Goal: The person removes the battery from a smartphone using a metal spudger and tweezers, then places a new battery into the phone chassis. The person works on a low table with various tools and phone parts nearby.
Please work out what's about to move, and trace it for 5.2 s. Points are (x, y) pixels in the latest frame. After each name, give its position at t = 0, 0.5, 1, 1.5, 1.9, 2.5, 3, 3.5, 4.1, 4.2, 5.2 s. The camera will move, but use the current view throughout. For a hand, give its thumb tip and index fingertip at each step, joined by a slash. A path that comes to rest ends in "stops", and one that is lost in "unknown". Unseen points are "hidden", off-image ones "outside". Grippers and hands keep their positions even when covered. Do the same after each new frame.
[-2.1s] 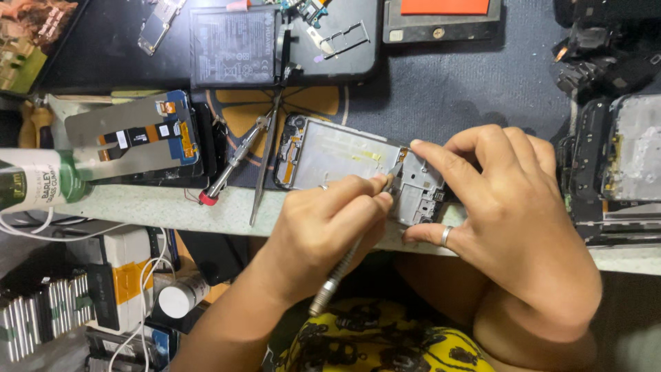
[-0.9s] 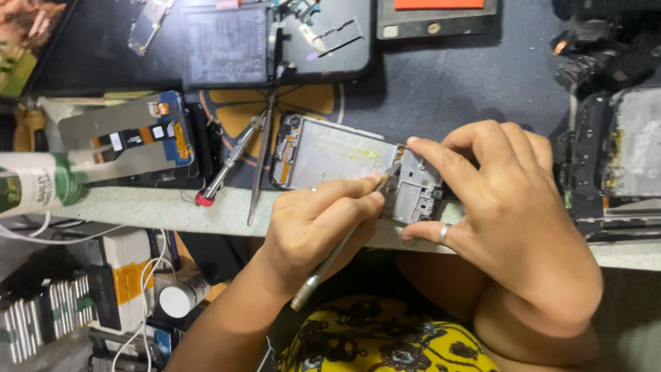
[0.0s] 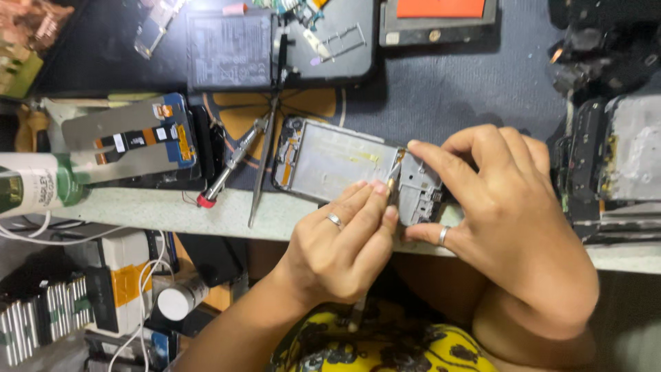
metal precision knife: (377, 243) (364, 246) (374, 248) (376, 247) (375, 248) (377, 248) (377, 247) (378, 248) (373, 248) (370, 248) (378, 248)
left hand: (392, 214)/(386, 206) (384, 215)/(382, 203) (389, 229)/(383, 208) (390, 225)/(384, 207) (384, 226)/(383, 207) (389, 222)/(386, 205) (390, 224)/(387, 204) (392, 223)/(386, 204) (387, 223)/(386, 202) (387, 219)/(383, 201) (393, 222)/(387, 205)

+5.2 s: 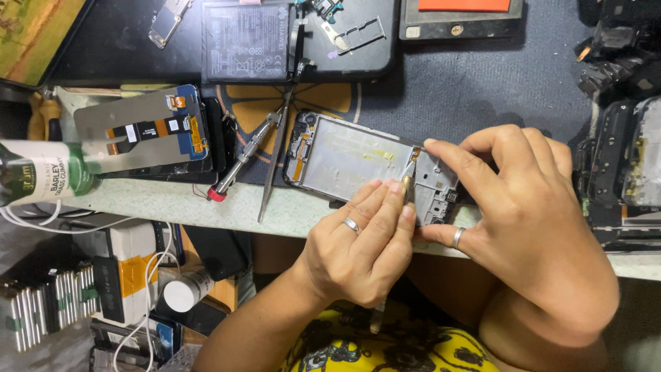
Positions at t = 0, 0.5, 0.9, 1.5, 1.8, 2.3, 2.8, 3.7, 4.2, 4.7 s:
metal precision knife: (395, 245) (388, 243) (383, 251) (383, 253) (382, 246) stops
left hand: (410, 220)/(405, 202) (400, 217)/(400, 201) (401, 217)/(399, 208) (401, 226)/(390, 219) (397, 213)/(386, 215) (406, 213)/(397, 201) stops
right hand: (430, 236)/(433, 145) (429, 236)/(434, 146) (428, 210)/(436, 148) (424, 159)/(438, 167) (423, 157)/(432, 157) (428, 149)/(431, 154) (426, 149)/(436, 146) (430, 162)/(434, 143) (429, 152)/(432, 157) (435, 143)/(444, 141)

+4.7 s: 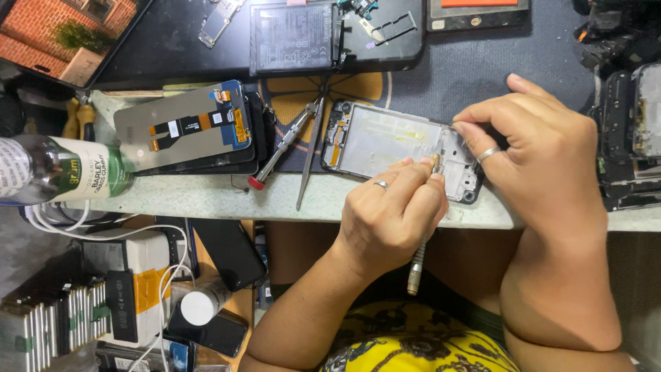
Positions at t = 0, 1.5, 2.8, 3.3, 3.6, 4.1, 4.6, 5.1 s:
metal precision knife: (427, 216) (423, 218) (404, 193) stops
left hand: (440, 184)/(433, 177) (440, 186)/(433, 179) (426, 163)/(428, 154) (427, 165)/(429, 159) (428, 165)/(429, 159) (430, 164)/(432, 158) (428, 163)/(429, 154) (429, 169)/(431, 163)
right hand: (463, 123)/(471, 120) (452, 123)/(460, 118) (472, 142)/(466, 117) (468, 137)/(462, 114) (467, 138)/(456, 115) (467, 145)/(456, 121) stops

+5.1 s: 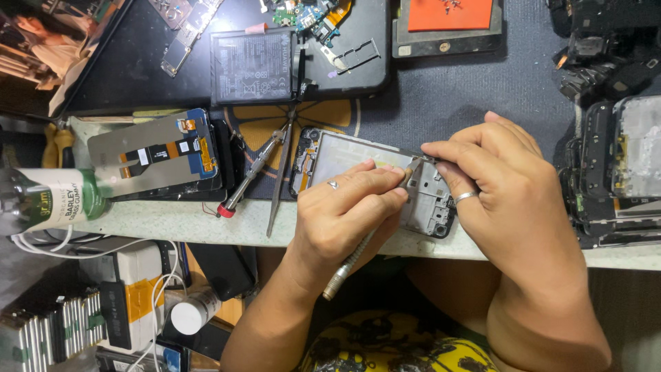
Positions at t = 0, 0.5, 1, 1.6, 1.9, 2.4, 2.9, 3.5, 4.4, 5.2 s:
metal precision knife: (374, 227) (378, 221) (367, 220) (363, 211) (360, 208) (361, 205) (361, 207) (361, 214) (364, 216) (374, 220)
left hand: (400, 197)/(399, 193) (398, 192)/(399, 184) (390, 186)/(388, 184) (383, 180)/(378, 178) (382, 177)/(375, 174) (384, 176)/(376, 173) (384, 176)/(376, 173) (394, 191)/(387, 182) (397, 190)/(391, 183) (397, 193)/(395, 187)
right hand: (441, 169)/(432, 147) (438, 167)/(430, 146) (428, 164)/(435, 155) (441, 165)/(440, 158) (444, 171)/(433, 155) (430, 162)/(439, 151) (433, 152)/(440, 149) (452, 153)/(431, 142) (425, 157)/(429, 147) (425, 157)/(429, 149)

